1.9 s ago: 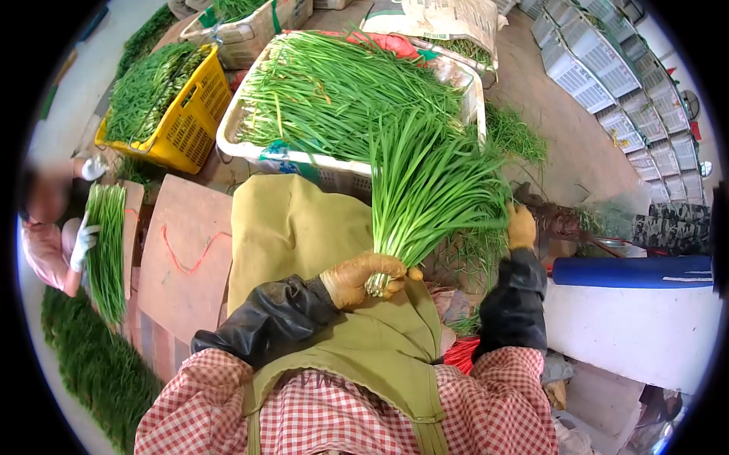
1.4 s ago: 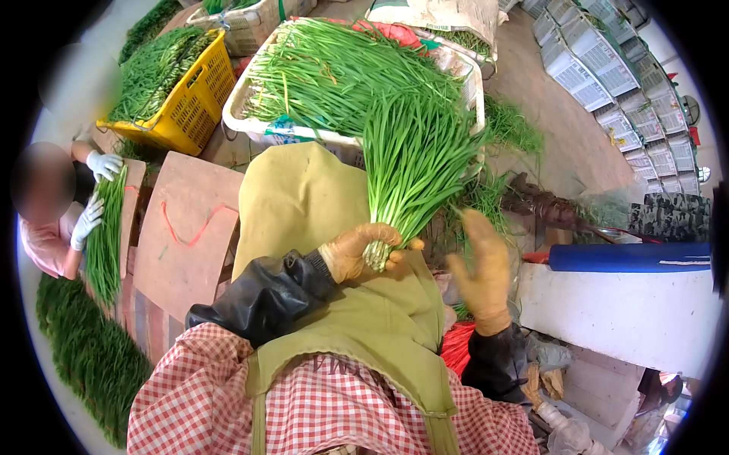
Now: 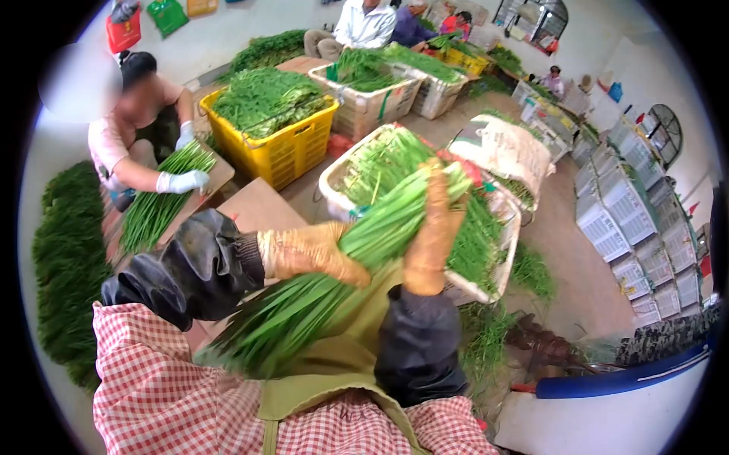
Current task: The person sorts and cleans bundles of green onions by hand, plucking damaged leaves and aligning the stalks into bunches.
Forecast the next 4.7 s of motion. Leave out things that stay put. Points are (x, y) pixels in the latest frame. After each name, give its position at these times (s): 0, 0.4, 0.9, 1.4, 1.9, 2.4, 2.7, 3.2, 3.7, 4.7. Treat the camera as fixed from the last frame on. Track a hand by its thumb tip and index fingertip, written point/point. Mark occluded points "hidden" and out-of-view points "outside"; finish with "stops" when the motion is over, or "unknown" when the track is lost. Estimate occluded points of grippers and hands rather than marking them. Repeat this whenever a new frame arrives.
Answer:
bunch of trimmed green onions: (339, 271) (372, 333) (372, 316) (370, 312) (377, 302) (378, 308) (378, 311) (379, 319) (380, 323) (371, 320)
left hand: (373, 288)/(384, 242) (362, 352)/(366, 361) (366, 329)/(373, 342) (367, 313)/(384, 322) (370, 301)/(380, 301) (366, 298)/(365, 308) (362, 301)/(365, 311) (368, 300)/(368, 311) (370, 308)/(375, 318) (349, 297)/(356, 305)
right hand: (435, 173)/(459, 163) (533, 260)/(528, 245) (478, 311)/(482, 298) (411, 293)/(440, 283) (423, 285)/(431, 292) (438, 287)/(440, 288) (519, 315)/(527, 319) (441, 307)/(449, 297) (449, 308)/(453, 305) (524, 308)/(508, 308)

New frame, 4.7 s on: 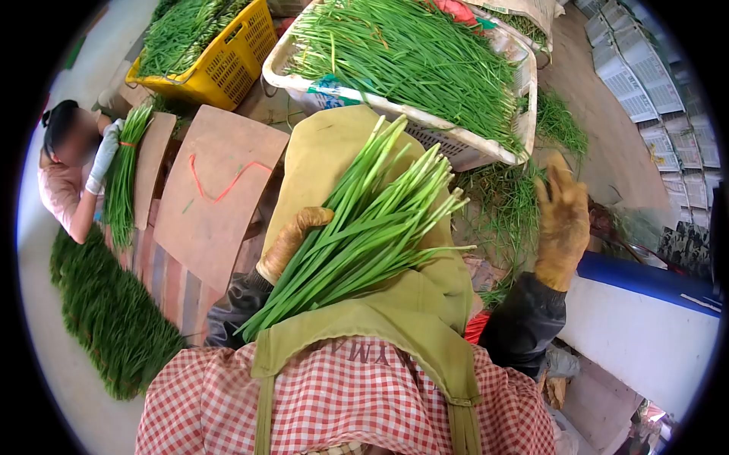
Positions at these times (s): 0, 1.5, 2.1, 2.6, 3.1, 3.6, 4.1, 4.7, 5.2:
bunch of trimmed green onions: (359, 233) (142, 245) (190, 195) (200, 201) (202, 207) (199, 200) stops
red tying string: (215, 199) (203, 185) (229, 188) (228, 197) stops
a few green onion stalks: hidden hidden hidden hidden hidden (485, 73) (511, 65) (585, 186) (555, 173)
left hand: (319, 213)/(334, 218) (148, 234)/(144, 220) (193, 198)/(180, 167) (202, 198)/(192, 177) (207, 212)/(180, 179) (217, 179)/(191, 144) (413, 71)/(417, 38) (575, 197)/(571, 203) (545, 191)/(546, 194)
right hand: (573, 193)/(550, 189) (223, 193)/(226, 183) (224, 192)/(222, 185) (228, 195)/(235, 192) (245, 137)/(253, 125) (493, 87)/(505, 81) (543, 94)/(540, 95) (643, 182)/(630, 178) (597, 189)/(582, 176)

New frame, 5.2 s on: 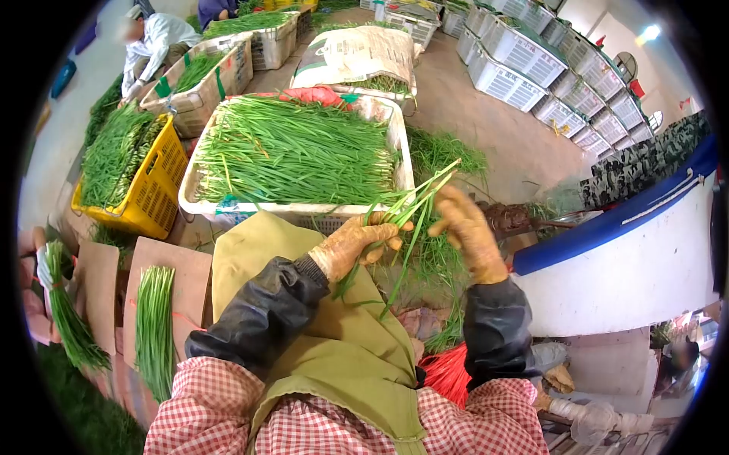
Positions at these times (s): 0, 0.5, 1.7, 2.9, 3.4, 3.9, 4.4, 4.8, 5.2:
a few green onion stalks: (404, 208) (379, 220) (380, 229) (373, 233) (376, 243) (357, 232) (400, 243) (411, 241) (358, 187)
left hand: (397, 228)/(407, 229) (375, 232)/(381, 230) (374, 236)/(377, 241) (371, 240)/(370, 242) (370, 238)/(374, 244) (357, 226)/(367, 234) (368, 230)/(345, 201) (429, 239)/(430, 250) (340, 150)/(364, 135)
right hand: (448, 199)/(438, 196) (494, 211)/(499, 212) (400, 227)/(392, 234) (452, 230)/(440, 226) (426, 215)/(416, 221) (518, 244)/(513, 242) (438, 208)/(432, 215) (472, 188)/(468, 193) (485, 210)/(478, 199)

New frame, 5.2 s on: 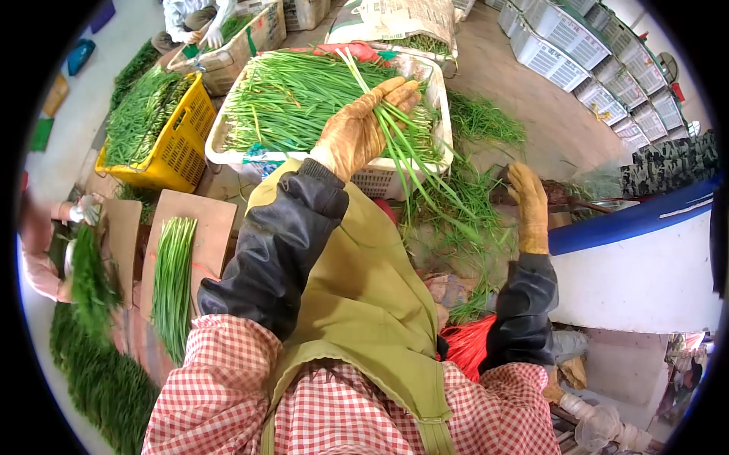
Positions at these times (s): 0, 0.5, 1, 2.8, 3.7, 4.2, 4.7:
a few green onion stalks: (393, 131) (111, 256) (145, 288) hidden hidden hidden hidden
left hand: (375, 90)/(402, 79) (33, 205)/(43, 188) (141, 274)/(138, 265) (233, 224)/(228, 207) (254, 109)/(247, 95) (259, 122)/(252, 104) (256, 121)/(249, 105)
right hand: (526, 174)/(519, 164) (370, 231)/(369, 242) (415, 284)/(420, 290) (483, 258)/(482, 257) (414, 108)/(416, 103) (286, 84)/(287, 58) (294, 78)/(301, 57)

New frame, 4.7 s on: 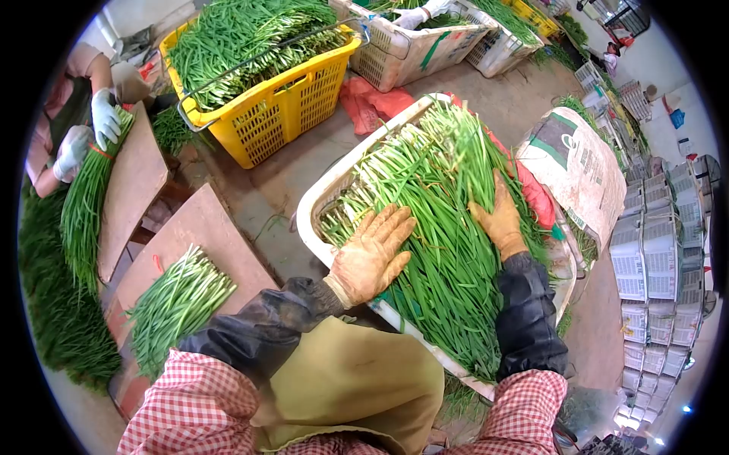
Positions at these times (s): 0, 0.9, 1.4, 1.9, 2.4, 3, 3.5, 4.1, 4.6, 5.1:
bunch of untrimmed green onions: (484, 176) (484, 176) (484, 176) (483, 167) (509, 175) (494, 167) (516, 166) (557, 216) outside outside
left hand: (405, 256)/(413, 220) (403, 252)/(415, 215) (465, 162)/(449, 153) (458, 173)/(441, 164) (475, 166)/(471, 149) (459, 110)/(466, 108) (514, 134)/(522, 132) (505, 151)/(500, 146) (601, 382)/(605, 365) outside
right hand: (474, 197)/(498, 170) (468, 213)/(484, 183) (509, 199)/(512, 187) (489, 188)/(492, 180) (502, 195)/(500, 191) (494, 197)/(495, 192) (501, 175)/(536, 119) (582, 199)/(594, 194) (649, 428)/(663, 416) (602, 445)/(618, 417)

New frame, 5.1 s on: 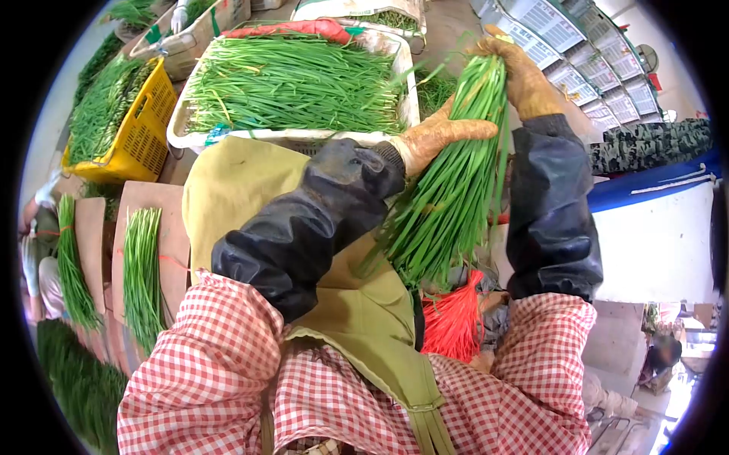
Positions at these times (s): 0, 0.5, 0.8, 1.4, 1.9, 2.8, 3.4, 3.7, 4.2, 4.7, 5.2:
bunch of untrimmed green onions: (456, 171) (428, 136) (424, 144) (467, 165) (451, 244) (518, 198) (485, 178) (458, 185) (426, 221) (433, 205) (451, 141)
left hand: (489, 123)/(493, 106) (442, 92)/(442, 88) (441, 106)/(443, 103) (458, 131)/(471, 134) (408, 198)/(392, 184) (404, 184)/(386, 182) (478, 181)/(472, 219) (475, 202)/(484, 220) (434, 220)/(433, 226) (401, 237)/(422, 237) (398, 124)/(422, 134)
right hand: (486, 39)/(483, 26) (418, 155)/(425, 141) (386, 207)/(385, 199) (477, 249)/(475, 254) (479, 240)/(486, 237) (568, 196)/(567, 198) (525, 185)/(528, 189) (460, 238)/(475, 224) (449, 241)/(425, 236) (472, 200)/(476, 200) (449, 230)/(456, 233)

